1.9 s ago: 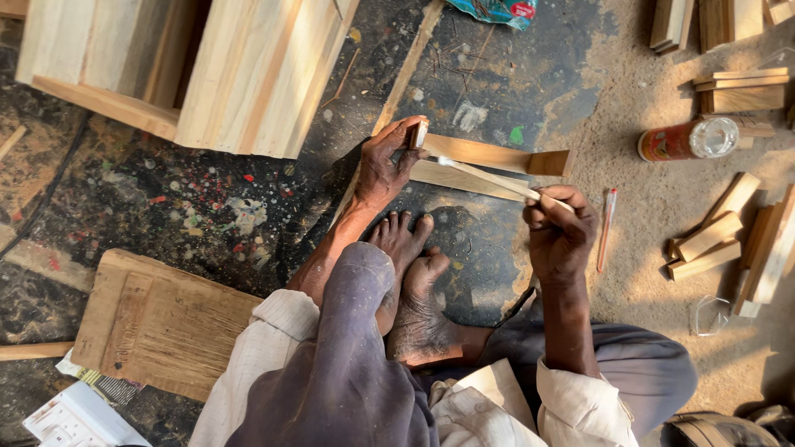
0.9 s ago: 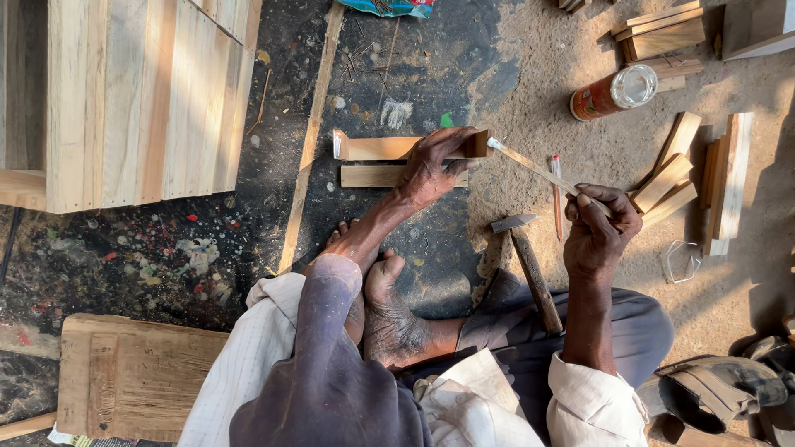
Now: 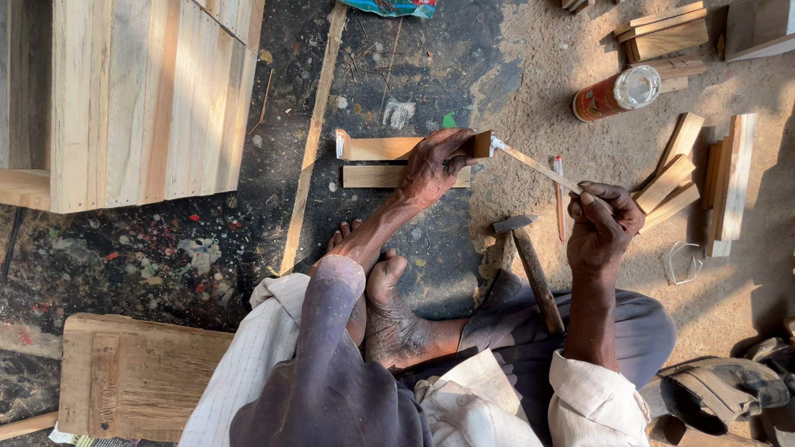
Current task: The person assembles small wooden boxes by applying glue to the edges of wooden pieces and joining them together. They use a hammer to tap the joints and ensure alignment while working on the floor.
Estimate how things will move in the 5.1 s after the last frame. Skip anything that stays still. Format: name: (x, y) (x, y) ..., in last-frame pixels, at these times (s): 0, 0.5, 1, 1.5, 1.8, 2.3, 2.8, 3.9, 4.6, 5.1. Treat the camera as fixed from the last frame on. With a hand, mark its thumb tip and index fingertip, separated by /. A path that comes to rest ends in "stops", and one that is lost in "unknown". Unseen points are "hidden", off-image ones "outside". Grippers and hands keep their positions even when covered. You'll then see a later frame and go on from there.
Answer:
thin wooden glue stick: (544, 170) (551, 157) (543, 168) (559, 174) (428, 167) (404, 166) (396, 162) (645, 85) (648, 97) (648, 97)
flat pale wooden slat: (401, 176) (401, 176) (401, 176) (401, 176) (401, 176) (401, 176) (401, 176) (401, 176) (401, 176) (413, 188)
left hand: (472, 161)/(474, 133) (471, 161)/(473, 133) (472, 161)/(472, 133) (458, 172)/(457, 137) (365, 202)/(348, 186) (342, 160)/(322, 128) (337, 158)/(326, 130) (382, 215)/(385, 201) (420, 211)/(427, 184) (407, 219)/(442, 194)
right hand: (591, 197)/(591, 188) (596, 187)/(597, 178) (590, 195)/(590, 187) (607, 207)/(607, 203) (473, 189)/(471, 184) (443, 184)/(442, 179) (436, 180)/(432, 178) (658, 139)/(680, 127) (666, 186)/(672, 176) (641, 193)/(639, 183)

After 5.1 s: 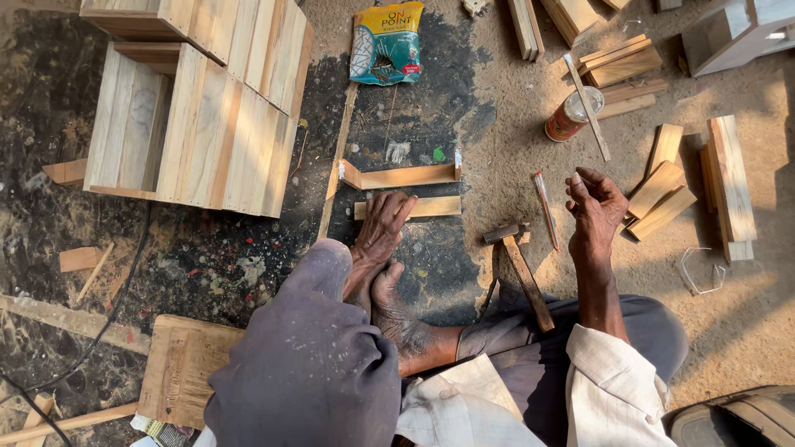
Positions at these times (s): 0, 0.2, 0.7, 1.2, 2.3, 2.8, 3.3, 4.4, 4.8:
flat pale wooden slat: (410, 207) (414, 213) (404, 207) (409, 203) (401, 163) (399, 165) stops
left hand: (391, 219)/(413, 196) (392, 222)/(417, 201) (370, 248)/(386, 211) (366, 231)/(385, 209) (377, 180)/(404, 149) (444, 181)/(448, 138) (468, 163)/(466, 134) (455, 168)/(462, 135) (456, 167)/(457, 138)
right hand: (575, 177)/(577, 172) (580, 175)/(582, 169) (669, 169)/(612, 122) (654, 231)/(515, 188) (575, 176)/(529, 173) (491, 183)/(503, 156) (465, 161)/(468, 138) (454, 173)/(465, 138) (456, 166)/(460, 145)

